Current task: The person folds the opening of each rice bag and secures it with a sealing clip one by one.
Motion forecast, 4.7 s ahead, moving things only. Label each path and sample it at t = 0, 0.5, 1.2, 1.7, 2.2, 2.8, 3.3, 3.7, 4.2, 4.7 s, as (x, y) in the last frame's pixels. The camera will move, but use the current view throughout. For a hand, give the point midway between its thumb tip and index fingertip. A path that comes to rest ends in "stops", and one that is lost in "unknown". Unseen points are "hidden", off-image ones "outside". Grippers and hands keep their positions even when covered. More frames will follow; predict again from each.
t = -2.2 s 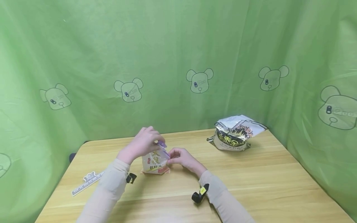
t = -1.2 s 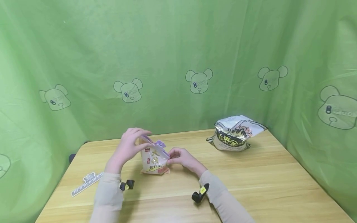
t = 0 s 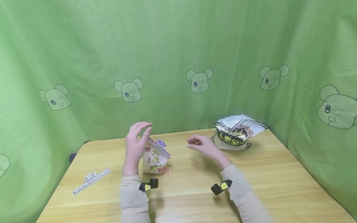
left hand: (161, 126) (174, 124) (192, 126) (205, 129) (210, 132) (215, 132) (222, 130) (226, 126) (227, 127) (225, 129)
right hand: (196, 143) (211, 140) (237, 131) (259, 122) (267, 121) (265, 124) stops

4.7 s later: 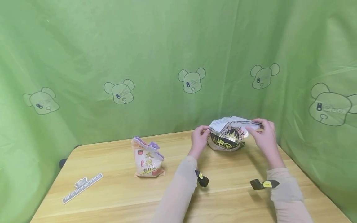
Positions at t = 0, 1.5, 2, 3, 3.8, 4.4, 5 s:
large white, black and gold rice bag: (229, 134) (221, 144) (215, 149) (203, 154) (202, 155) (202, 155) (199, 156)
left hand: (218, 129) (210, 139) (203, 144) (190, 149) stops
right hand: (257, 123) (251, 129) (244, 134) (232, 140) (231, 140) (221, 139) (205, 139)

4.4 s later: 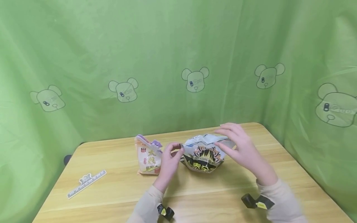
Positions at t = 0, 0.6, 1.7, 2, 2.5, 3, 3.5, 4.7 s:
left hand: (192, 146) (191, 146) (190, 147) (193, 145) (193, 146) (195, 146) (196, 147) (200, 147)
right hand: (224, 138) (208, 139) (210, 140) (209, 141) (206, 142) (206, 141) (205, 144) (204, 145)

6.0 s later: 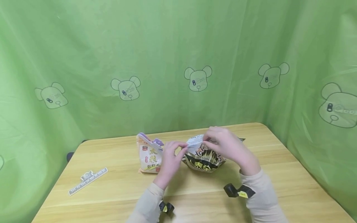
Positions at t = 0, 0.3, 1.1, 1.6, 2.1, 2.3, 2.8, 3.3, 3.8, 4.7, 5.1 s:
left hand: (197, 146) (196, 146) (195, 147) (193, 144) (170, 133) (156, 130) (123, 129) (99, 142) (95, 155) (101, 168) (102, 172)

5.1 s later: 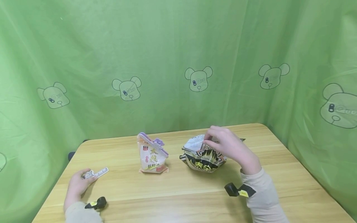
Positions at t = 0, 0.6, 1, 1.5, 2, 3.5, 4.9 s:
white sealing clip: (92, 176) (91, 175) (92, 176) (94, 172) (94, 165) (98, 145) (128, 135)
left hand: (103, 172) (103, 172) (102, 171) (105, 167) (106, 160) (110, 142) (138, 134)

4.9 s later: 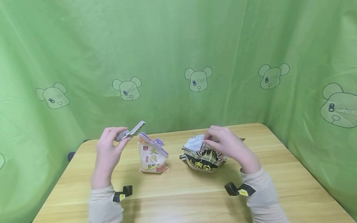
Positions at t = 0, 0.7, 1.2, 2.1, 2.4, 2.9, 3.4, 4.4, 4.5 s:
white sealing clip: (127, 134) (150, 137) (162, 141) (169, 146) (170, 148) (171, 152) (171, 153) (179, 151) (180, 151)
left hand: (138, 134) (159, 136) (171, 140) (177, 144) (177, 147) (178, 151) (177, 152) (185, 152) (186, 151)

